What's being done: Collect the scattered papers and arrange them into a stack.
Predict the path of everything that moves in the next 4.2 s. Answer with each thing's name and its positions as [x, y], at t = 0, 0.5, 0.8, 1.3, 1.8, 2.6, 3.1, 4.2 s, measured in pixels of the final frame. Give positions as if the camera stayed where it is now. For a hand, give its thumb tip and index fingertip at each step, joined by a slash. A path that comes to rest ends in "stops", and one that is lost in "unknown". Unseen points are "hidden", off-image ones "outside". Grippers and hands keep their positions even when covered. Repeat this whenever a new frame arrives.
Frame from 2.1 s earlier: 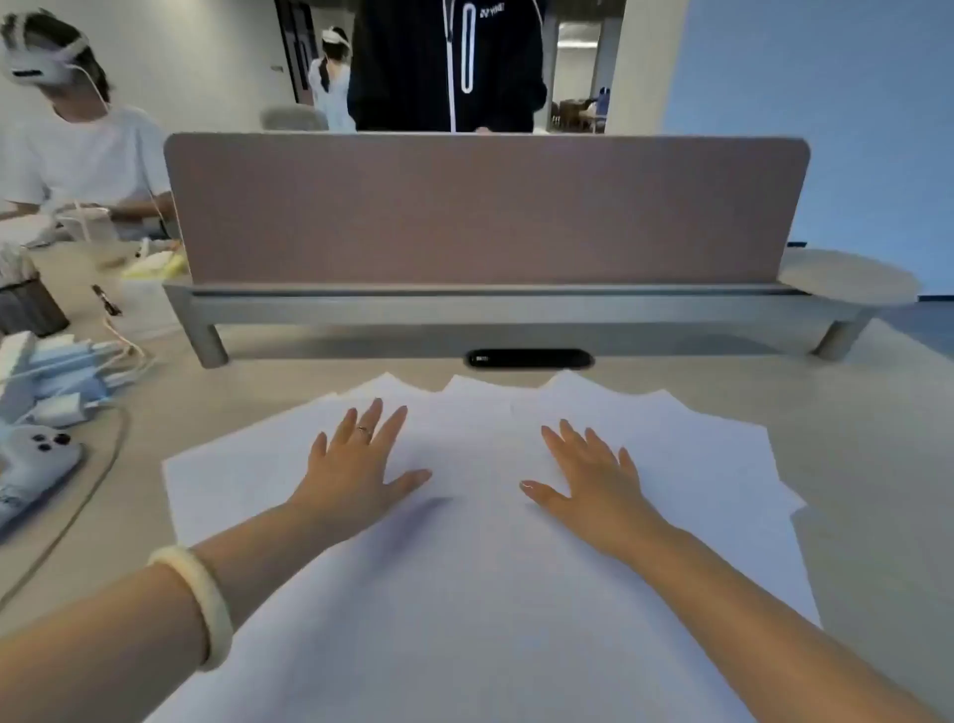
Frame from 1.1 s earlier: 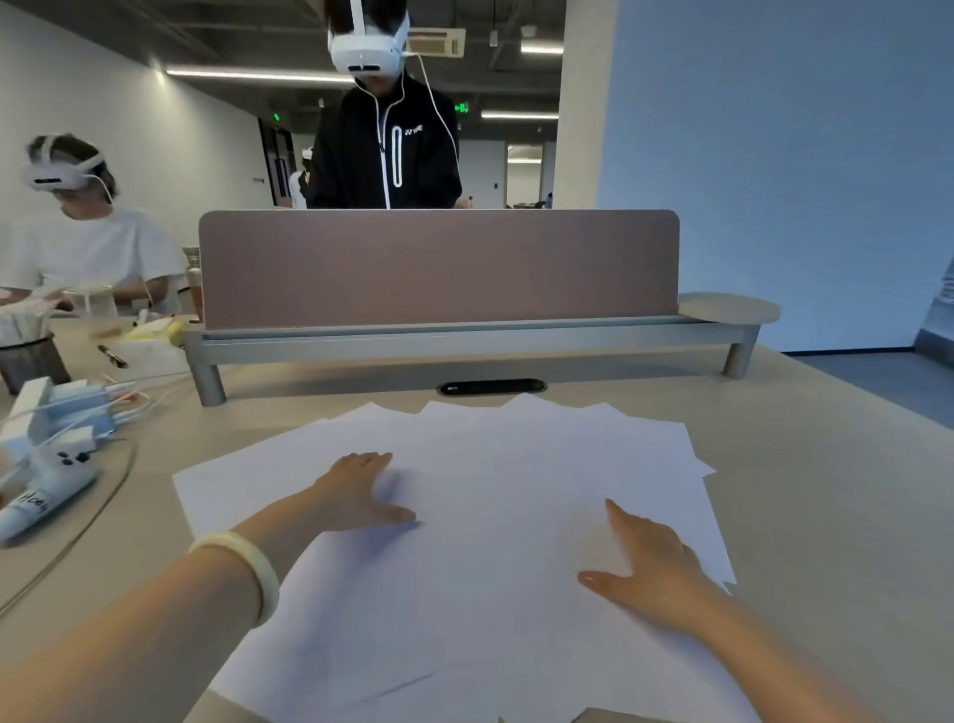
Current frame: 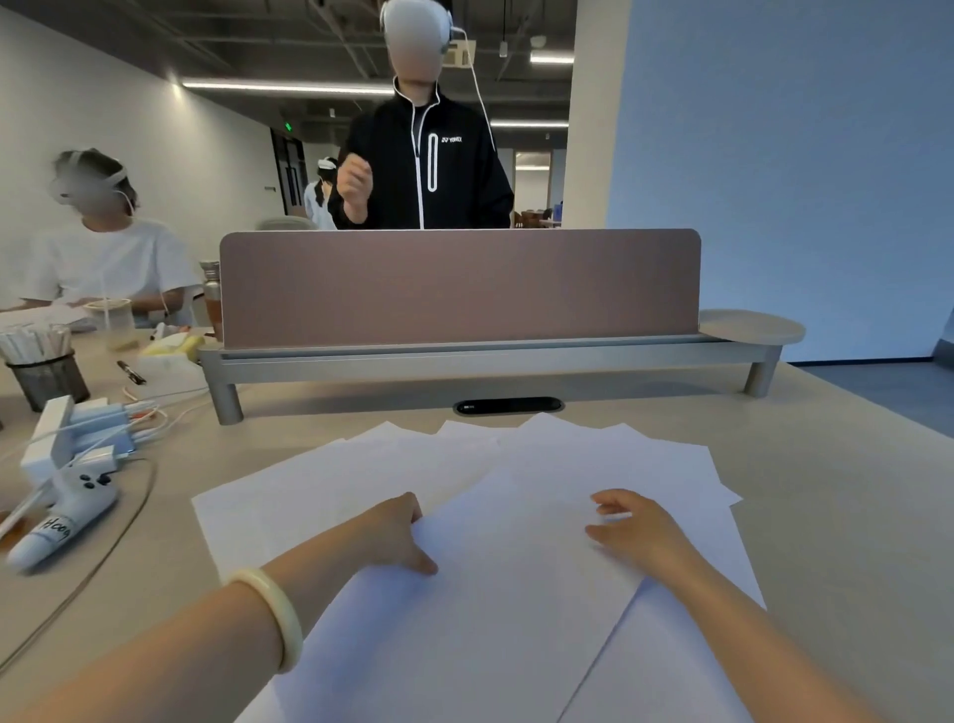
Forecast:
batch of white paper sheets: [470, 604] [488, 609] [521, 627] [491, 596] [466, 541] [480, 423] [486, 423] [712, 430]
left hand: [438, 565]/[419, 526] [445, 576]/[435, 525] [448, 586]/[450, 531] [424, 541]/[414, 527] [408, 513]/[398, 501] [435, 430]/[394, 390] [426, 416]/[417, 390] [621, 474]/[619, 443]
right hand: [588, 526]/[591, 499] [622, 536]/[645, 502] [628, 537]/[637, 525] [646, 533]/[634, 544] [629, 496]/[587, 506] [538, 393]/[545, 388] [556, 390]/[563, 389] [801, 497]/[796, 475]

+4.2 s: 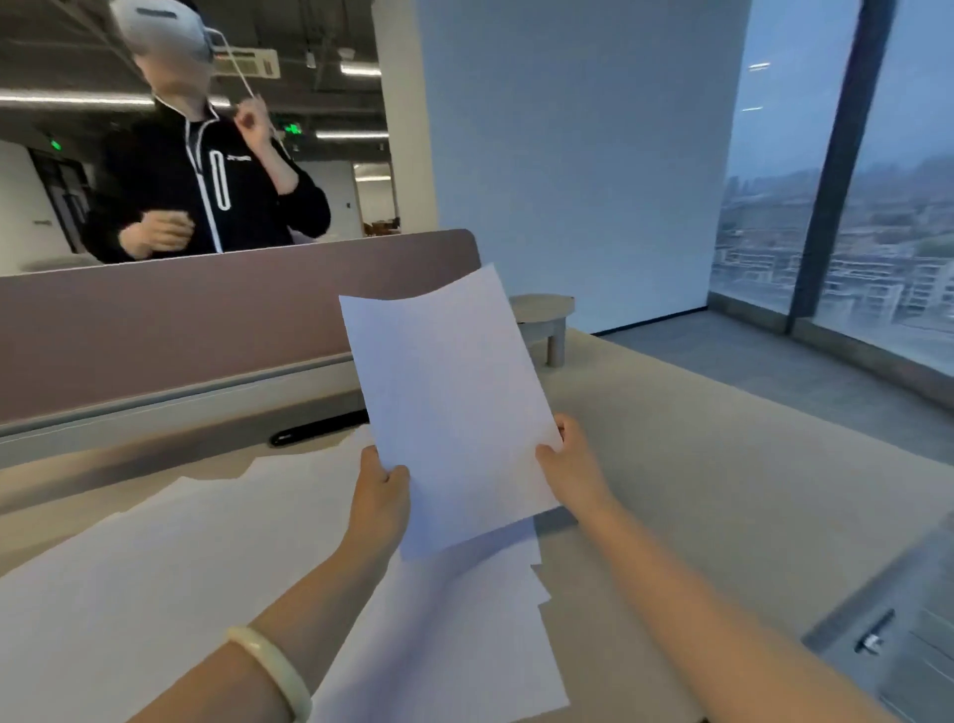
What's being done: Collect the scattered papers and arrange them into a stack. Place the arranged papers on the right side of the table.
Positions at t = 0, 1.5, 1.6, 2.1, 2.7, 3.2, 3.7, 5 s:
batch of white paper sheets: [452, 410] [687, 470] [599, 465] stops
batch of white paper sheets: hidden hidden hidden hidden [238, 641] [225, 624] [220, 612] [188, 516]
left hand: [395, 470]/[396, 441] [526, 477]/[498, 439] [461, 482]/[431, 443] [121, 625]/[26, 638] [152, 640]/[83, 588] [85, 619]/[6, 594] [105, 607]/[32, 567] [38, 514]/[29, 504]
right hand: [546, 448]/[541, 430] [609, 452]/[610, 427] [550, 469]/[558, 438] [371, 529]/[424, 483] [316, 525]/[351, 482] [319, 533]/[357, 496] [312, 536]/[312, 524] [337, 489]/[341, 485]

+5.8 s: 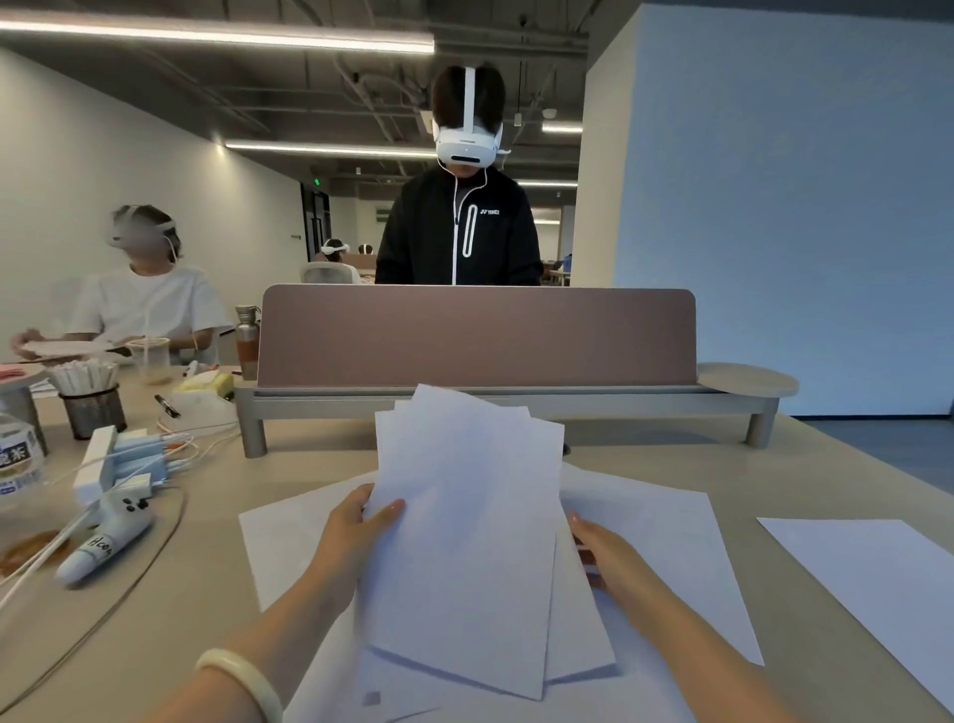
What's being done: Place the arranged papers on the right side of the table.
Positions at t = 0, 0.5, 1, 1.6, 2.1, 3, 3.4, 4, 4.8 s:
batch of white paper sheets: [470, 540] [477, 442] [491, 435] [487, 462] [489, 456] [934, 467] outside outside outside
left hand: [406, 496]/[403, 487] [420, 453]/[409, 426] [429, 454]/[417, 431] [414, 494]/[405, 474] [413, 533]/[411, 513] [636, 522]/[642, 502] [874, 612]/[829, 542] [943, 667]/[911, 619] [937, 650]/[859, 583]
right hand: [562, 519]/[545, 535] [554, 408]/[552, 400] [549, 423]/[561, 432] [556, 485]/[557, 471] [550, 538]/[549, 518] [834, 547]/[826, 559] outside outside outside

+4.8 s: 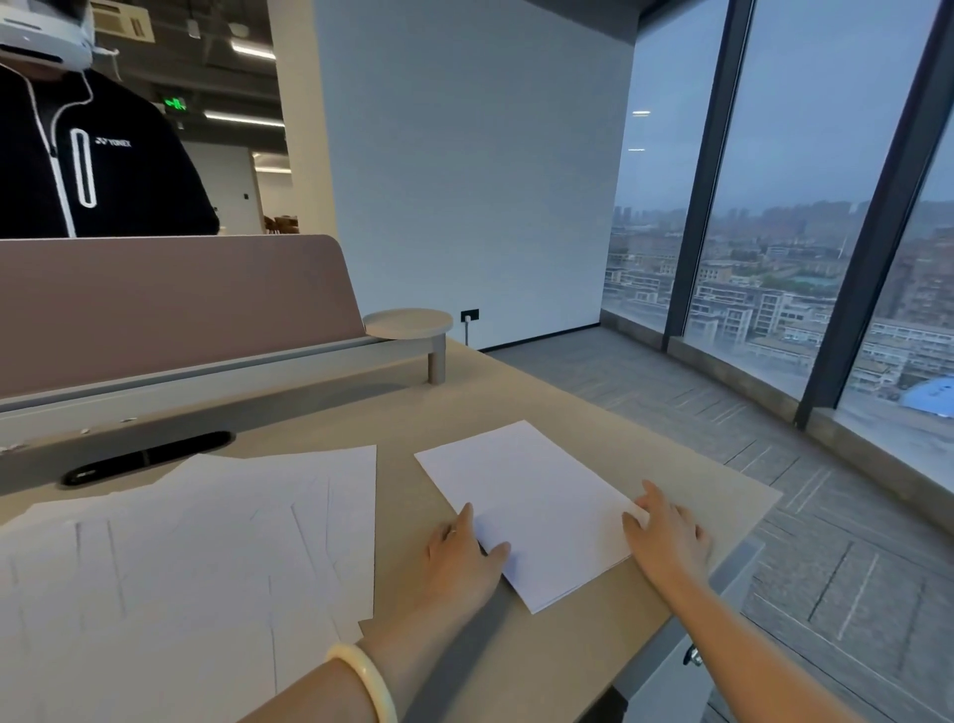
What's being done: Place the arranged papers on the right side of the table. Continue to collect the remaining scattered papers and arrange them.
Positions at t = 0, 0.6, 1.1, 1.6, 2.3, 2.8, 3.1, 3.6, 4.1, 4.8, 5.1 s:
batch of white paper sheets: [534, 504] [398, 534] stops
left hand: [504, 533]/[465, 495] [235, 523]/[189, 483] outside outside outside outside outside outside outside outside outside
right hand: [632, 509]/[650, 476] [353, 511]/[372, 475] [22, 634]/[111, 563] outside/[103, 556] outside/[18, 617] [28, 662]/[74, 646] [137, 569]/[163, 575] [150, 529]/[139, 522] [24, 552]/[127, 502] [13, 508]/[32, 486] [14, 481]/[63, 439]

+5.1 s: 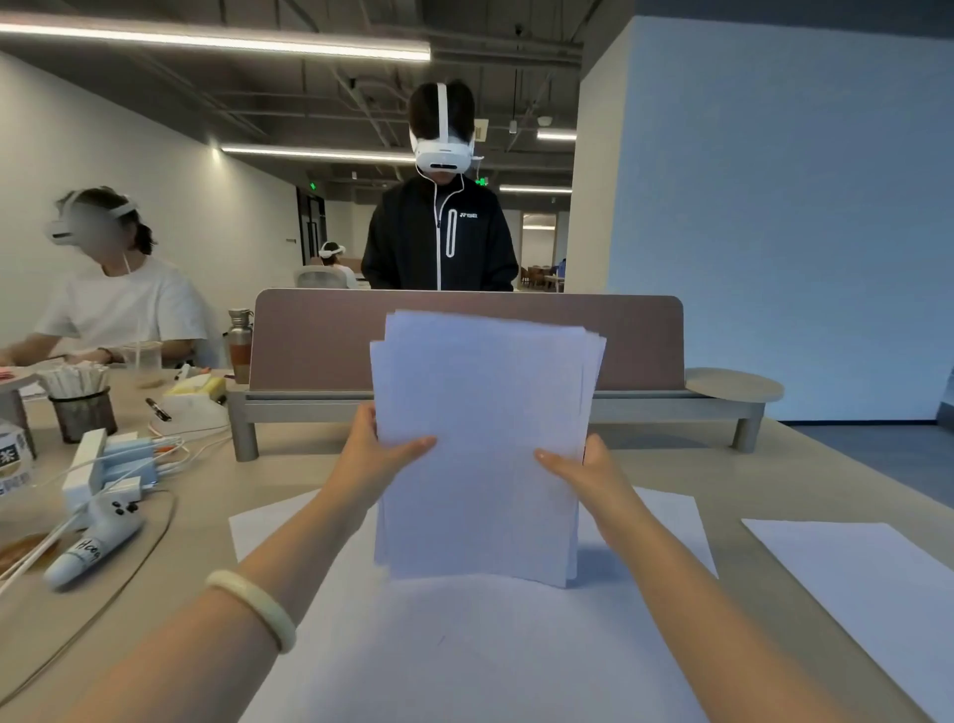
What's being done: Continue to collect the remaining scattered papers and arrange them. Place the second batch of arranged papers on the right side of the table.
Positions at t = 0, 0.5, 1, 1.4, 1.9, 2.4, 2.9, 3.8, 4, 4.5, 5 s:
batch of white paper sheets: [483, 452] [477, 454] [477, 458] [476, 452] [518, 441] [751, 502] [927, 610] [917, 629] [921, 629] [880, 599] [880, 599]
left hand: [436, 433]/[400, 402] [434, 475]/[407, 455] [412, 501]/[404, 488] [413, 527]/[403, 506] [451, 513]/[458, 499] [705, 555]/[700, 529] [905, 656]/[865, 594] [909, 651]/[822, 581] [921, 656]/[833, 586] [887, 594]/[816, 551] [500, 528]/[463, 494]
right hand: [536, 450]/[550, 430] [533, 471]/[548, 454] [543, 505]/[543, 481] [534, 535]/[540, 507] [593, 530]/[586, 513] [903, 584]/[878, 550] outside outside outside outside [643, 577]/[668, 543]

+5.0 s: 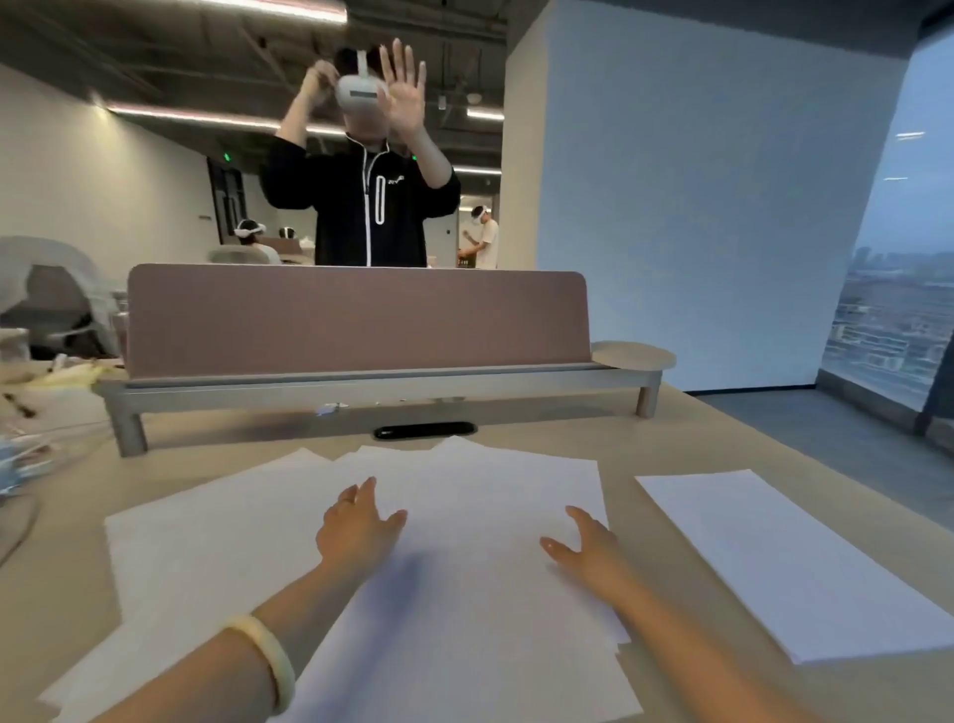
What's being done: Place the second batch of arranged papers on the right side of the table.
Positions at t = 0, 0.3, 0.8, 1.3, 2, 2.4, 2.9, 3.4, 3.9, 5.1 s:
batch of white paper sheets: hidden hidden [378, 572] [384, 547] [459, 491] [440, 552] [449, 513] [438, 529] [430, 488] [401, 439]
left hand: [402, 502]/[367, 472] [266, 579]/[210, 561] [289, 615]/[265, 560] [328, 617]/[315, 563] [303, 511]/[297, 530] [339, 534]/[334, 532] [349, 511]/[317, 499] [380, 514]/[349, 491] [355, 468]/[336, 435] [349, 443]/[334, 430]
right hand: [539, 536]/[566, 504] [480, 531]/[522, 500] [442, 519]/[485, 490] [423, 530]/[428, 528] [484, 515]/[485, 498] [497, 553]/[497, 538] [508, 520]/[506, 486] [490, 529]/[490, 490] [482, 479]/[485, 455] [448, 425]/[472, 413]

